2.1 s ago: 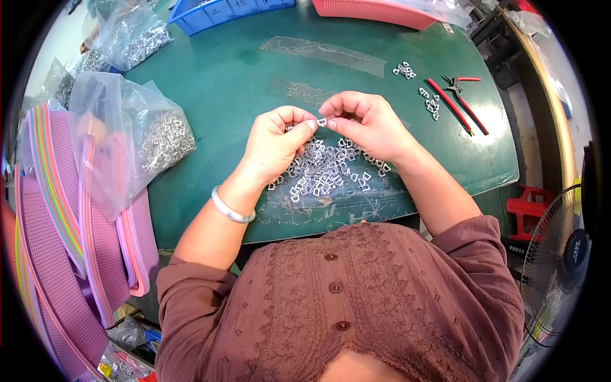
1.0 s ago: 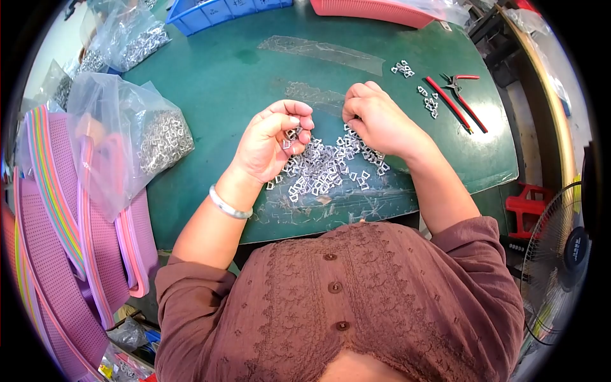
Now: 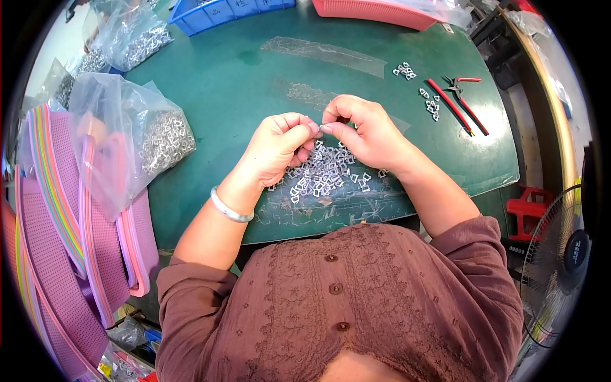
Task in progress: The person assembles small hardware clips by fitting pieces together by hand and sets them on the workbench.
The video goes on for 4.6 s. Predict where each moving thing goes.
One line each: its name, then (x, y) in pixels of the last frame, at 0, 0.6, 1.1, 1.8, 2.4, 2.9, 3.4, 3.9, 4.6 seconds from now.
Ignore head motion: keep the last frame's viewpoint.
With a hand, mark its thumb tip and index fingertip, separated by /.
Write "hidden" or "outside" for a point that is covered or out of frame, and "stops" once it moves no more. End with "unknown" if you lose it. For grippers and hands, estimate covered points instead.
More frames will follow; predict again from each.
small silver metal clip: (319, 127) (318, 120) (320, 124) (301, 119) hidden hidden hidden hidden hidden
left hand: (314, 124)/(318, 133) (310, 119)/(315, 127) (313, 120)/(316, 121) (294, 115)/(300, 114) (317, 127)/(322, 130) (317, 123)/(321, 123) (317, 123)/(322, 124) (315, 122)/(320, 123) (316, 122)/(318, 128)
right hand: (330, 127)/(332, 122) (329, 120)/(326, 122) (330, 122)/(324, 120) (350, 135)/(342, 129) (337, 119)/(339, 114) (330, 127)/(326, 119) (330, 125)/(330, 116) (328, 127)/(327, 119) (329, 123)/(326, 122)

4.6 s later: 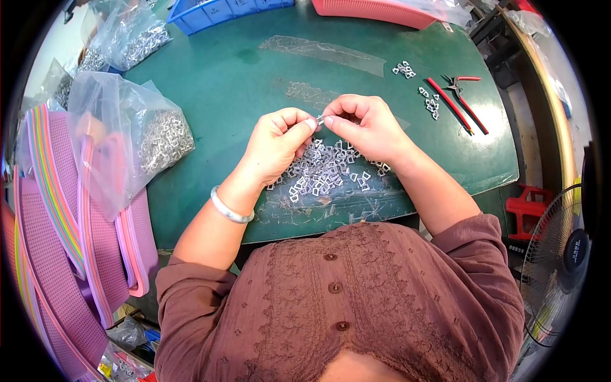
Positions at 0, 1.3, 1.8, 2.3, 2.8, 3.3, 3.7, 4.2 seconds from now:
small silver metal clip: (320, 120) (306, 119) hidden hidden hidden hidden hidden hidden
left hand: (315, 121)/(318, 127) (299, 116)/(302, 115) (299, 118)/(306, 118) (307, 120)/(313, 120) (311, 123)/(316, 124) (319, 126)/(322, 128) (314, 118)/(317, 121) (313, 121)/(320, 122)
right hand: (329, 122)/(326, 121) (348, 117)/(341, 111) (347, 139)/(347, 140) (348, 143)/(346, 143) (345, 133)/(341, 129) (331, 113)/(327, 110) (329, 114)/(326, 121) (330, 116)/(326, 119)

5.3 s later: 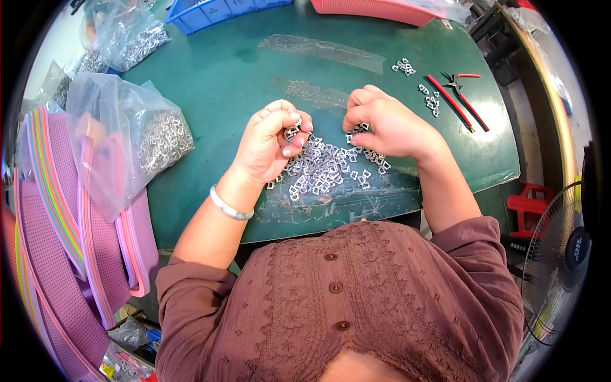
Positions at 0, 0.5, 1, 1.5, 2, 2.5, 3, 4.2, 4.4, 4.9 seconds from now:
small silver metal clip: hidden (333, 133) (327, 129) (320, 118) (321, 121) (320, 120) (321, 122) hidden hidden hidden
left hand: (295, 113)/(295, 116) (322, 127)/(325, 129) (319, 126)/(323, 131) (312, 117)/(316, 121) (313, 120)/(317, 129) (313, 120)/(316, 126) (314, 121)/(315, 121) (305, 115)/(312, 118) (309, 119)/(315, 117) (310, 120)/(316, 118)
right hand: (356, 137)/(354, 129) (337, 127)/(341, 125) (333, 121)/(334, 118) (329, 120)/(326, 124) (328, 122)/(328, 125) (329, 122)/(326, 122) (330, 123)/(325, 121) (353, 133)/(354, 133) (357, 135)/(359, 135) (344, 126)/(345, 124)

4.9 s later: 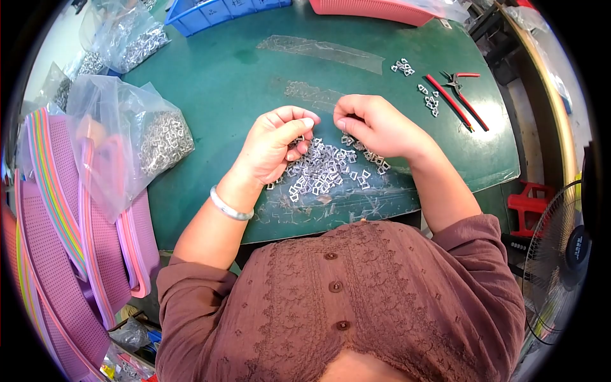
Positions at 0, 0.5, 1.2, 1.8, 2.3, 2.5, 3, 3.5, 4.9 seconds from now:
handful of small metal clips: (295, 142) hidden hidden hidden hidden hidden (288, 126) (287, 123) (292, 132)
small silver metal clip: hidden (329, 127) (318, 118) (322, 123) (318, 119) (320, 121) (321, 124) (315, 122) hidden
left hand: (309, 120)/(315, 119) (319, 127)/(322, 129) (314, 120)/(318, 124) (316, 122)/(319, 129) (311, 119)/(314, 124) (312, 120)/(315, 125) (314, 122)/(315, 120) (308, 121)/(311, 118) (319, 127)/(321, 130)
right hand: (343, 126)/(344, 124) (331, 122)/(323, 116) (334, 109)/(328, 102) unknown

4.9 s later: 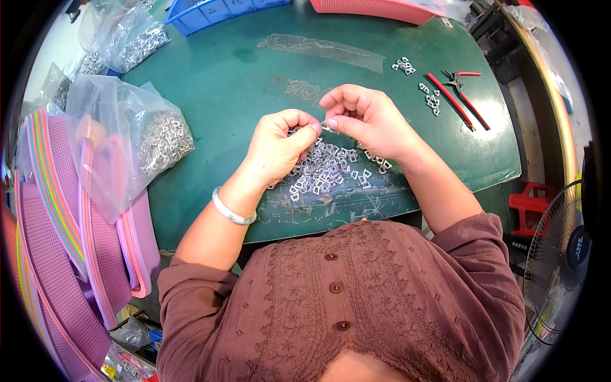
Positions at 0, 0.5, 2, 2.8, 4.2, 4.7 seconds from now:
left hand: (320, 126)/(321, 129) (315, 117)/(317, 118) (314, 120)/(318, 117) (294, 110)/(301, 108) (317, 123)/(319, 130) (311, 118)/(315, 127)
right hand: (331, 119)/(326, 110) (329, 115)/(327, 122) (331, 118)/(326, 117) (331, 133)/(321, 128) (328, 122)/(328, 119) (327, 122)/(323, 124)

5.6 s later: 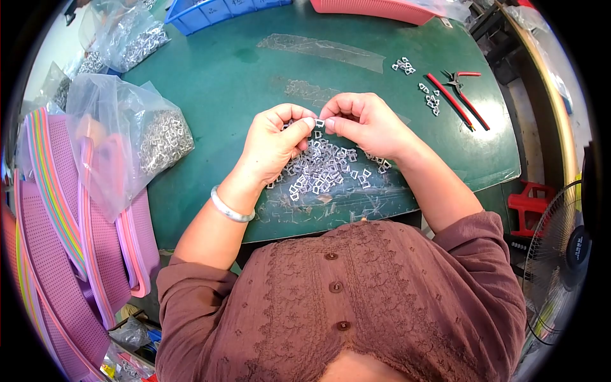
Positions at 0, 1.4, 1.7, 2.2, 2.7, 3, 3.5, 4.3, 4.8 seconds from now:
small silver metal clip: hidden hidden hidden hidden (325, 128) (323, 126) (318, 116) stops
left hand: (313, 119)/(315, 119) (310, 115)/(311, 120) (309, 115)/(310, 118) (280, 108)/(291, 106) (317, 127)/(318, 126) (317, 127)/(319, 128) (313, 117)/(315, 119) stops
right hand: (328, 126)/(323, 123) (328, 122)/(325, 115) (331, 117)/(324, 109) (329, 137)/(319, 133) (327, 121)/(324, 119) (327, 117)/(322, 115) (326, 115)/(323, 121) stops

